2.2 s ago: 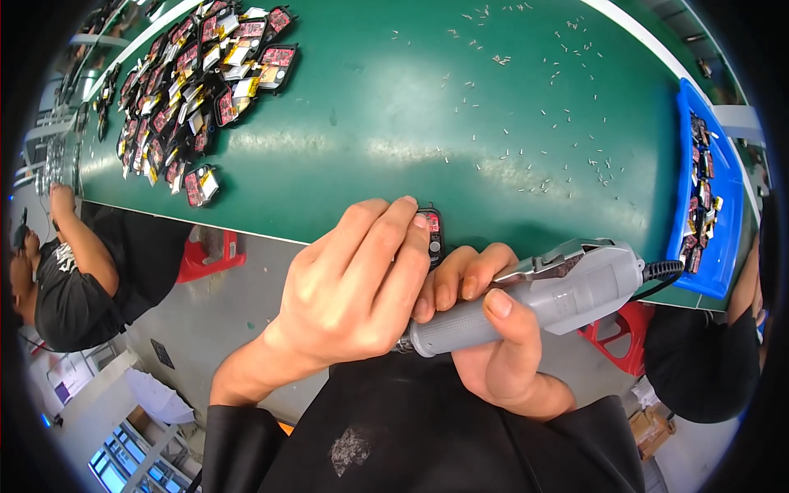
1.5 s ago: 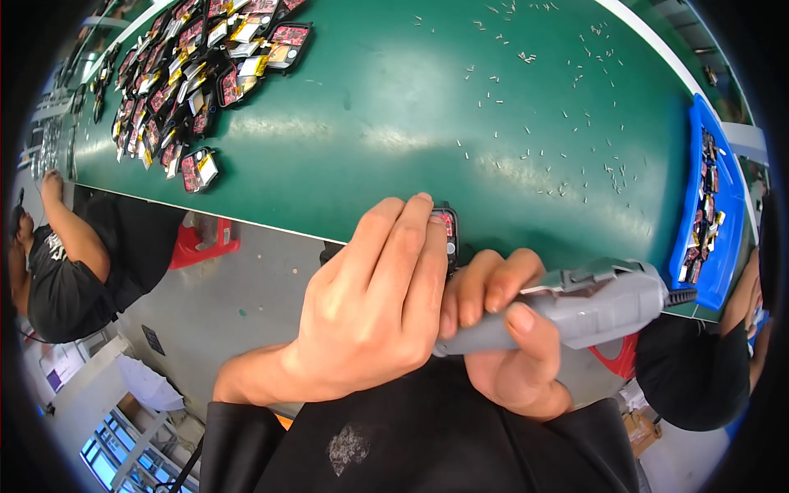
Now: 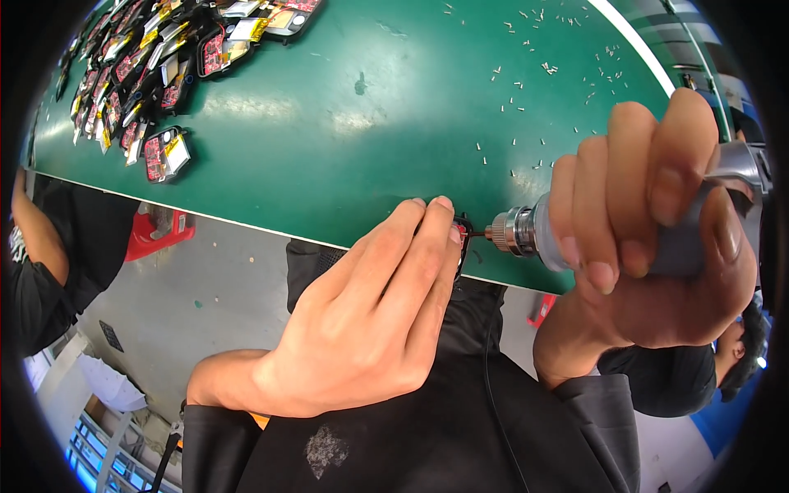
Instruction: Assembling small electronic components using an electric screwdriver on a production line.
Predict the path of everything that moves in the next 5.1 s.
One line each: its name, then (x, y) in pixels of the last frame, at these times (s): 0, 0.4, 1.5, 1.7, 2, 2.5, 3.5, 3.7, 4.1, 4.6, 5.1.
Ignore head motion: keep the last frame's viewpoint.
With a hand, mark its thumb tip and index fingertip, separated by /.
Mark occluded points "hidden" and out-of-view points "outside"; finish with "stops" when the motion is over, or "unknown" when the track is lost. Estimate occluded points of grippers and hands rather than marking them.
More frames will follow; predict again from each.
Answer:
grey electric screwdriver: (641, 232) (640, 231) (640, 229) (637, 226) (635, 224) (649, 232) (646, 269) (644, 271) (645, 271) (658, 275) (666, 282)
black module with red circuit board: (459, 243) (456, 242) (456, 242) (455, 241) (455, 241) (454, 240) outside hidden hidden hidden hidden
tiny silver screw: hidden hidden hidden hidden hidden hidden hidden hidden hidden (467, 166) (491, 270)
left hand: (414, 266)/(438, 231) (410, 272)/(434, 232) (408, 272)/(436, 229) (406, 270)/(434, 228) (407, 270)/(435, 227) (420, 262)/(434, 224) (151, 9)/outside (404, 21)/outside (403, 9)/outside (440, 168)/(455, 159) (491, 256)/(497, 266)
right hand: (731, 217)/(683, 200) (736, 200)/(677, 196) (735, 198)/(682, 186) (731, 194)/(677, 183) (730, 193)/(674, 186) (717, 208)/(649, 223) (646, 263)/(630, 259) (639, 270)/(630, 264) (634, 275)/(625, 265) (667, 267)/(656, 258) (718, 286)/(707, 271)

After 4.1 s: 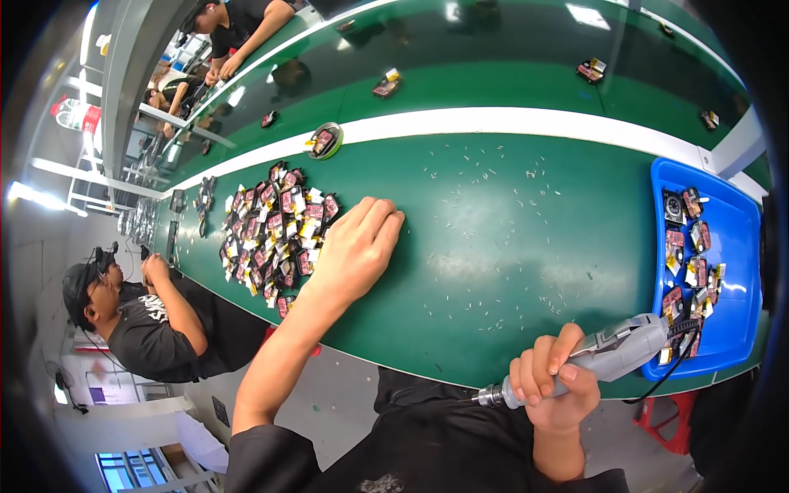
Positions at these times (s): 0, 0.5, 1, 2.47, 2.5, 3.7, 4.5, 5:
grey electric screwdriver: (588, 364) (581, 367) (519, 374) (550, 367) (548, 366) (524, 354) (460, 395) (466, 387)
black module with red circuit board: (269, 118) (269, 118) (269, 118) (269, 118) (269, 118) (406, 322) (426, 341) (431, 347)
tiny silver screw: hidden (418, 318) (413, 370) hidden hidden (406, 370) hidden hidden
left hand: (391, 224)/(396, 216) (407, 320)/(405, 317) (406, 362)/(424, 369) (236, 157)/(227, 149) (237, 153)/(226, 146) (378, 327)/(395, 304) (403, 346)/(407, 326) (402, 359)/(412, 335)
right hand: (570, 370)/(560, 363) (589, 357)/(578, 352) (564, 371)/(568, 358) (559, 347)/(553, 345) (553, 350)/(545, 345) (530, 350)/(524, 349) (433, 398)/(432, 390) (445, 397)/(440, 385)

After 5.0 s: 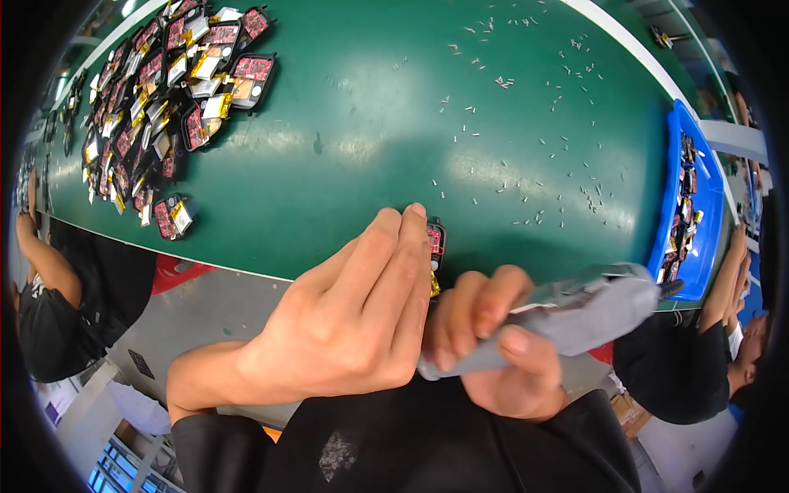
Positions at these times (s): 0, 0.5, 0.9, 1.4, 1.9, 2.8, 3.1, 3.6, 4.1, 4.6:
grey electric screwdriver: (549, 323) (608, 256) (597, 242) (633, 252) (660, 264) (624, 272) (618, 267) (662, 302) (639, 295) (650, 290)
black module with red circuit board: (433, 253) (434, 253) (440, 253) (450, 249) (99, 123) hidden hidden hidden hidden hidden
tiny silver screw: hidden hidden hidden hidden hidden hidden hidden (500, 302) (491, 299) (483, 297)
left hand: (382, 276)/(409, 236) (385, 270)/(402, 241) (395, 262)/(406, 242) (396, 285)/(418, 243) (109, 143)/(94, 108) (385, 92)/(391, 79) (441, 174)/(445, 170) (474, 300)/(485, 296) unknown
right hand: (514, 343)/(493, 322) (714, 262)/(681, 238) (696, 238)/(664, 231) (697, 270)/(643, 246) (673, 259)/(656, 254) (630, 267)/(613, 264) (634, 256)/(623, 255) (715, 302)/(707, 292) (708, 288)/(701, 277) (679, 280)/(667, 277)

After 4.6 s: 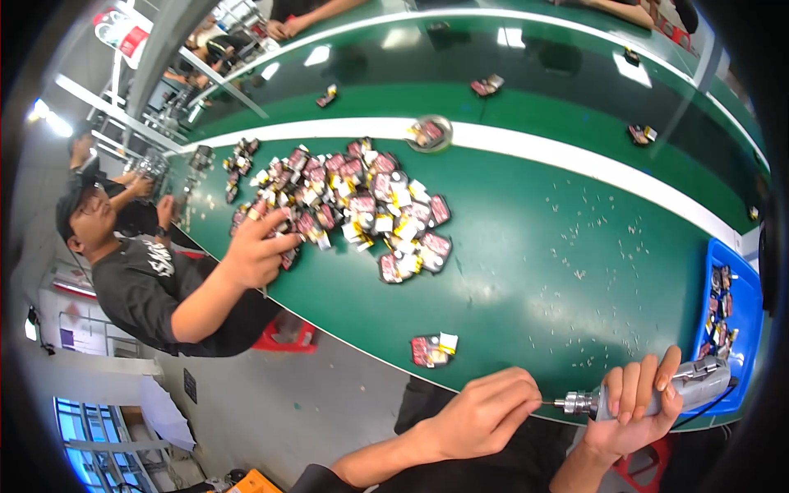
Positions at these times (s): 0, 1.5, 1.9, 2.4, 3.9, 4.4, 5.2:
grey electric screwdriver: (651, 393) (634, 381) (614, 419) (583, 427) (626, 374) (618, 373) (666, 389)
black module with red circuit board: (327, 96) (519, 324) (525, 376) (529, 370) (532, 364) (530, 367) (442, 353)
tiny silver screw: (542, 402) (528, 391) (504, 430) (471, 442) (540, 371) hidden hidden
left hand: (534, 402)/(534, 402) (462, 335)/(507, 314) (483, 397)/(516, 366) (495, 372)/(519, 350) (500, 385)/(522, 368) (498, 391)/(522, 371) (431, 358)/(448, 325)
right hand: (672, 383)/(665, 383) (646, 376)/(636, 377) (624, 415)/(619, 412) (569, 432)/(563, 431) (671, 365)/(658, 360) (656, 371)/(646, 370) (689, 392)/(682, 383)

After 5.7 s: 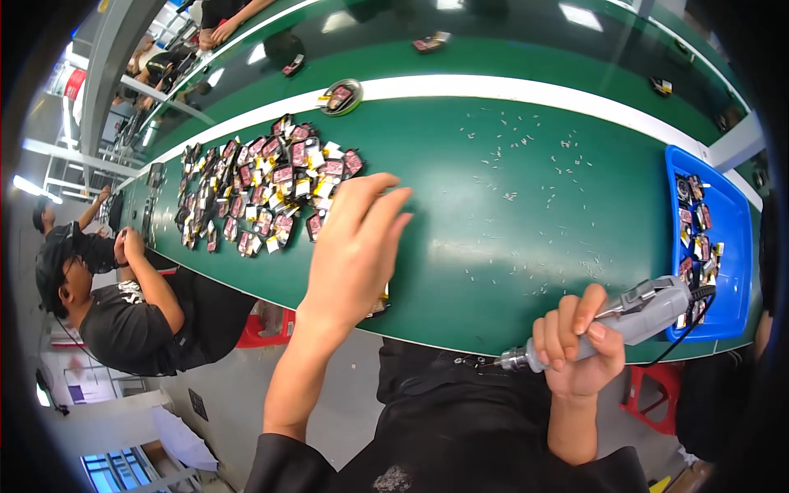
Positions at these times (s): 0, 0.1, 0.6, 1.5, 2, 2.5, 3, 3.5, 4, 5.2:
grey electric screwdriver: (604, 328) (604, 332) (611, 335) (605, 343) (612, 316) (593, 325) (606, 309) (586, 314) (545, 374) (523, 363)
black module with red circuit board: (293, 64) (293, 64) (293, 64) (293, 64) (293, 64) (293, 64) (265, 67) (379, 113) (466, 322) (472, 333)
tiny silver screw: hidden hidden hidden (471, 355) (485, 328) hidden hidden hidden (427, 386) hidden
left hand: (394, 217)/(402, 193) (425, 206)/(434, 186) (423, 215)/(427, 203) (469, 349)/(478, 360) (474, 320)/(479, 313) (250, 94)/(238, 92) (266, 87)/(258, 89) (335, 165)/(361, 129) (433, 339)/(458, 307) (436, 334)/(447, 310)
right hand: (599, 330)/(586, 330) (599, 332)/(587, 329) (601, 339)/(592, 338) (657, 341)/(653, 326) (664, 306)/(656, 300) (600, 317)/(590, 314) (584, 322)/(568, 319) (576, 321)/(570, 317) (527, 382)/(526, 374) (502, 368)/(497, 363)

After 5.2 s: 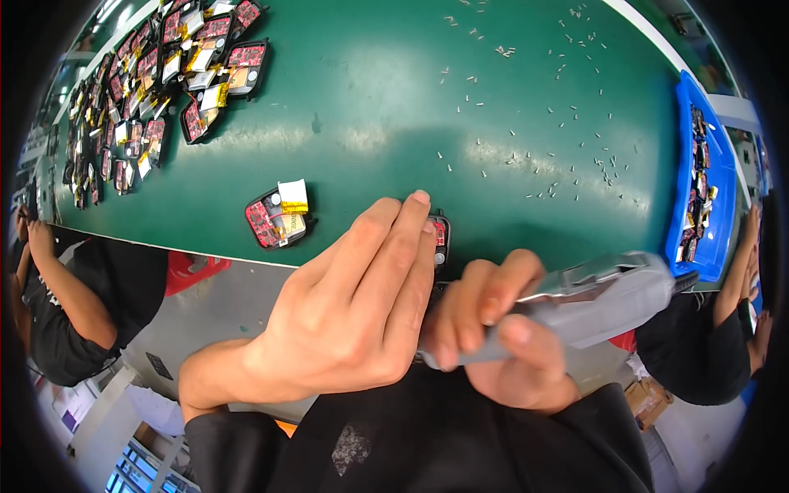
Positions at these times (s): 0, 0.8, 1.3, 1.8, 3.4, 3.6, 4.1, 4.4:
grey electric screwdriver: (557, 316) (621, 235) (636, 244) (691, 262) (675, 278) (673, 294) (662, 286) (658, 283)
black module with red circuit board: (436, 244) (460, 248) (455, 241) (129, 134) hidden hidden hidden hidden
tiny silver screw: hidden hidden hidden hidden (462, 261) (470, 293) (453, 301) (458, 306)
left hand: (397, 259)/(414, 222) (409, 257)/(418, 234) (403, 276)/(417, 238) (156, 157)/(132, 111) (442, 267)/(451, 247) (449, 294)/(456, 283) (437, 292)/(452, 302) (440, 290)/(454, 306)
right hand: (527, 325)/(511, 311) (731, 239)/(698, 215) (701, 253)/(653, 244) (708, 254)/(692, 245) (719, 274)/(708, 260) (738, 301)/(731, 269) (735, 291)/(727, 258) (734, 280)/(725, 243)

